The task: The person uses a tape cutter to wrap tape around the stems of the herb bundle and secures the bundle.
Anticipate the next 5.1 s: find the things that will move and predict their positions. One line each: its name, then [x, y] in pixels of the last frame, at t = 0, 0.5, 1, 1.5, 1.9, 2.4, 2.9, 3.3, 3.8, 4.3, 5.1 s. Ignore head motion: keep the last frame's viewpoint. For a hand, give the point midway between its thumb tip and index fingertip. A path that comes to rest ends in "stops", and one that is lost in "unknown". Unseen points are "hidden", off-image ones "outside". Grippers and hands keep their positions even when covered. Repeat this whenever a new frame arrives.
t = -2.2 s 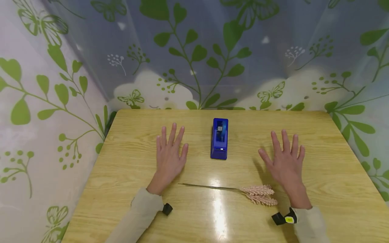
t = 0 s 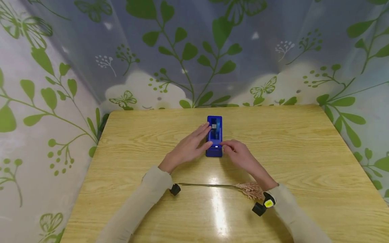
right hand: [220, 144] [217, 143] [215, 142] [215, 142] [214, 142] [213, 142] [214, 142] [215, 143] [215, 147] [216, 153] [214, 164]

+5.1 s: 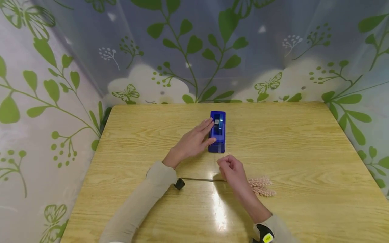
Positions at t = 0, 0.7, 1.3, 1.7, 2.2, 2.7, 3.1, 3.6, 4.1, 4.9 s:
pink dried herb bundle: [257, 185] [257, 185] [257, 185] [257, 185] [257, 185] [255, 188] [262, 201] [265, 199] stops
right hand: [217, 160] [218, 174] [215, 188] [215, 192] [213, 192] [213, 192] [214, 190] [217, 191] [218, 192] [220, 195]

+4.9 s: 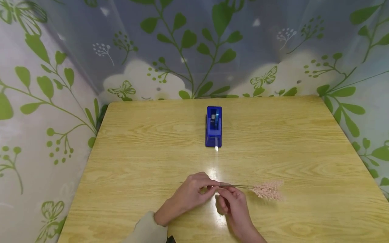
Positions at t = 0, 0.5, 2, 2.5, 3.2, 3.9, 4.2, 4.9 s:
right hand: [218, 188] [215, 196] [218, 183] stops

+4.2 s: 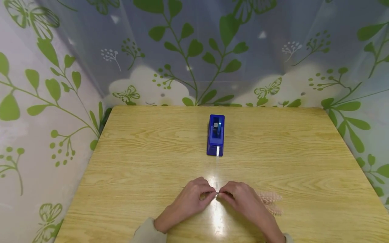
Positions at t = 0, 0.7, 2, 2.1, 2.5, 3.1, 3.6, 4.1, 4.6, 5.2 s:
pink dried herb bundle: [266, 200] [267, 200] [265, 194] [266, 194] [265, 195] [265, 193] stops

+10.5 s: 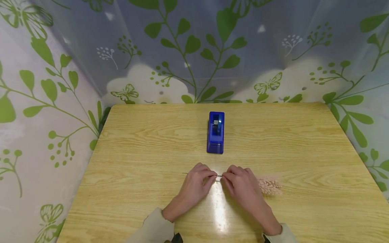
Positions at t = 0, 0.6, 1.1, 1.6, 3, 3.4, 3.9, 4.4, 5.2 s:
pink dried herb bundle: [266, 186] [266, 181] [265, 184] [264, 179] [263, 177] [264, 177] [262, 178] [262, 173] [262, 173]

